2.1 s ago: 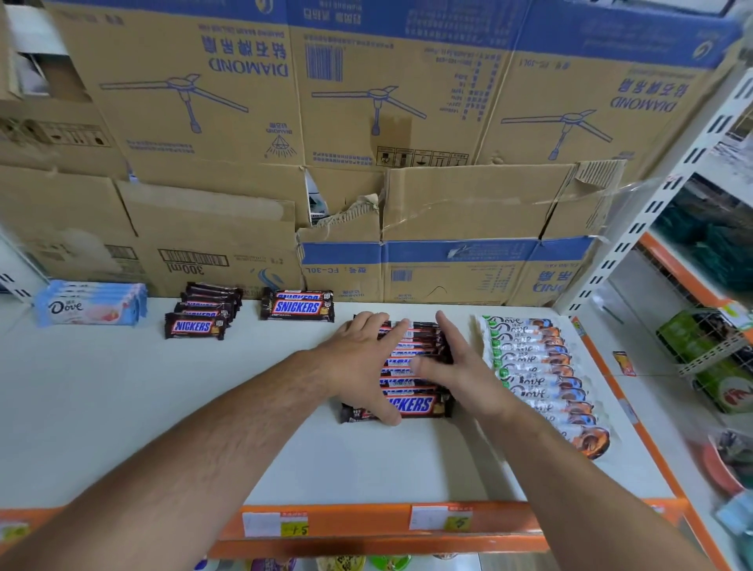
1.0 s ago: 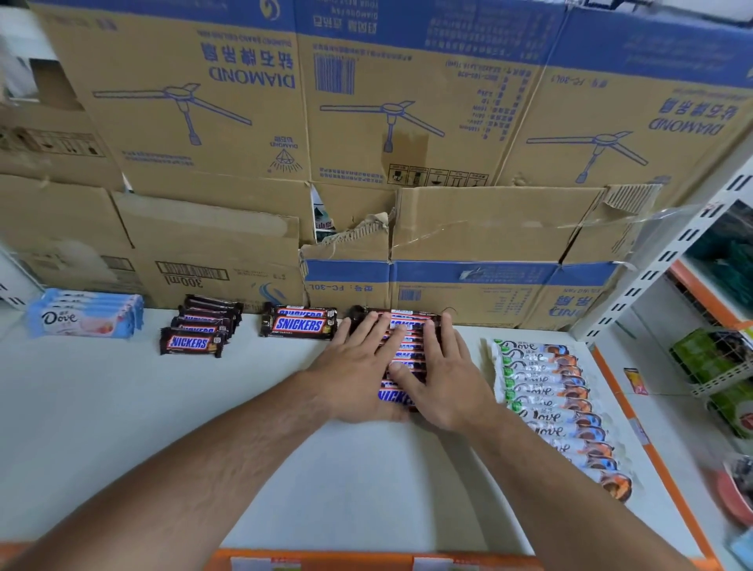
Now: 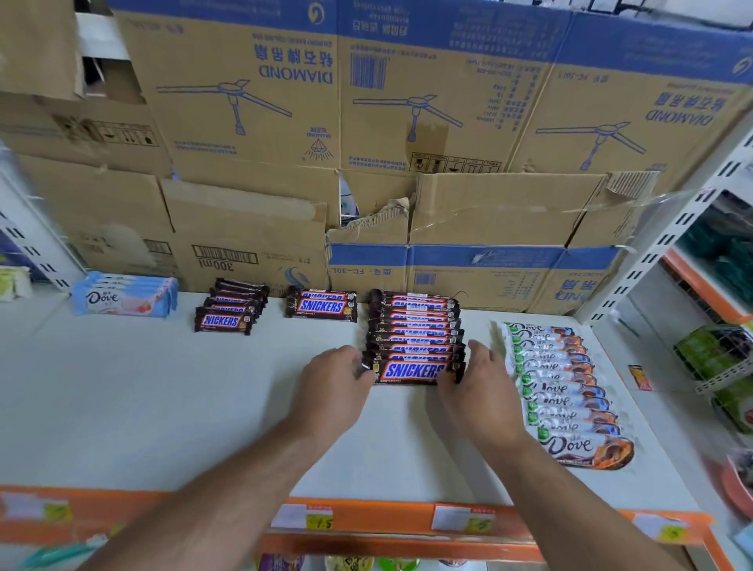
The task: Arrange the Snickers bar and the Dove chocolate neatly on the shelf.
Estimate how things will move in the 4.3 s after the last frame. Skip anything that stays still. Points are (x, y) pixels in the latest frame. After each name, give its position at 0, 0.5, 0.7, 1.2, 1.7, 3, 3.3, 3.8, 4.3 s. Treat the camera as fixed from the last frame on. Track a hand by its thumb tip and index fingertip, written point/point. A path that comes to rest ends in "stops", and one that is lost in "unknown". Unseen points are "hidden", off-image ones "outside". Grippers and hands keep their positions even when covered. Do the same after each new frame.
row of white Dove chocolate bars: (562, 391) (562, 391) (562, 391) (562, 391) (562, 391) (552, 399) (561, 419) (535, 377) (533, 368)
left hand: (368, 370)/(360, 368) (374, 370)/(355, 383) (375, 370)/(357, 382) (382, 373)/(367, 356) (450, 411)/(454, 366) (584, 454)/(554, 352) (586, 452)/(552, 348) (568, 412)/(530, 316) (587, 398)/(533, 318)
right hand: (447, 370)/(459, 356) (450, 369)/(451, 368) (450, 370)/(451, 369) (447, 378)/(458, 363) (465, 425)/(470, 392) (543, 360)/(546, 345) (561, 392)/(560, 374) (545, 355)/(546, 342) (555, 356)/(564, 322)

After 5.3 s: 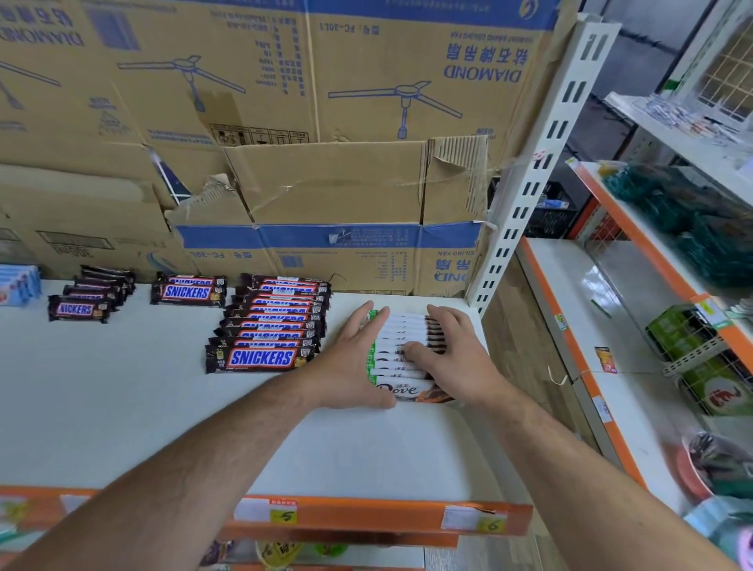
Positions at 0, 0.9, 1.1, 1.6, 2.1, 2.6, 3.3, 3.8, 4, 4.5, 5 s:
row of white Dove chocolate bars: (407, 354) (415, 360) (415, 359) (407, 344) (404, 320) (398, 310) (399, 316) stops
left hand: (398, 407)/(390, 305) (395, 404)/(386, 309) (395, 404)/(386, 309) (390, 384)/(384, 298) (385, 356)/(389, 282) (408, 381)/(392, 308) (415, 411)/(380, 333) (390, 362)/(354, 318) (386, 364)/(354, 318) (373, 356)/(363, 327) (371, 352)/(358, 322)
right hand: (406, 345)/(429, 305) (455, 393)/(464, 396) (448, 398)/(465, 387) (411, 391)/(435, 302) (407, 362)/(432, 285) (421, 339)/(435, 301) (432, 368)/(425, 329) (442, 348)/(446, 346) (442, 351)/(450, 352) (440, 346)/(446, 354) (442, 345)/(448, 355)

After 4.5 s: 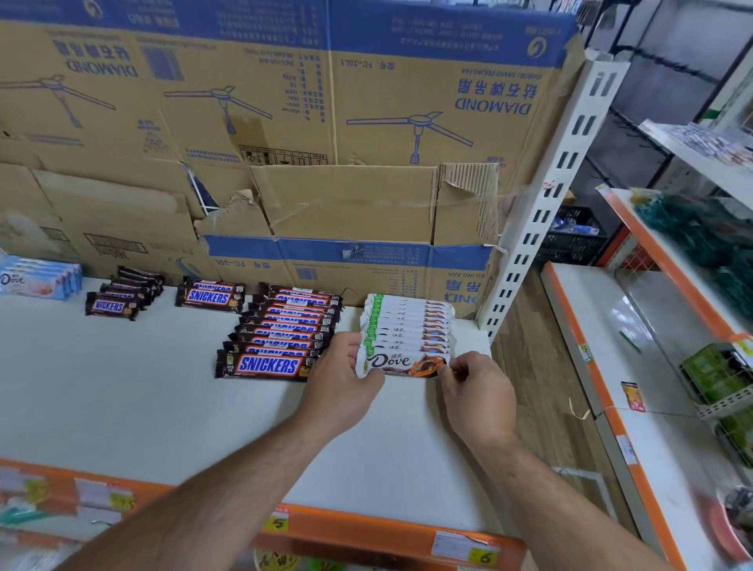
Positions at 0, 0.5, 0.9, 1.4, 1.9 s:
left hand: (376, 371)/(368, 342) (376, 367)/(365, 337) (374, 387)/(370, 360) (382, 391)/(374, 348) (387, 413)/(367, 360)
right hand: (445, 367)/(451, 376) (447, 366)/(452, 376) (447, 366)/(453, 377) (459, 369)/(461, 371) (444, 395)/(439, 383)

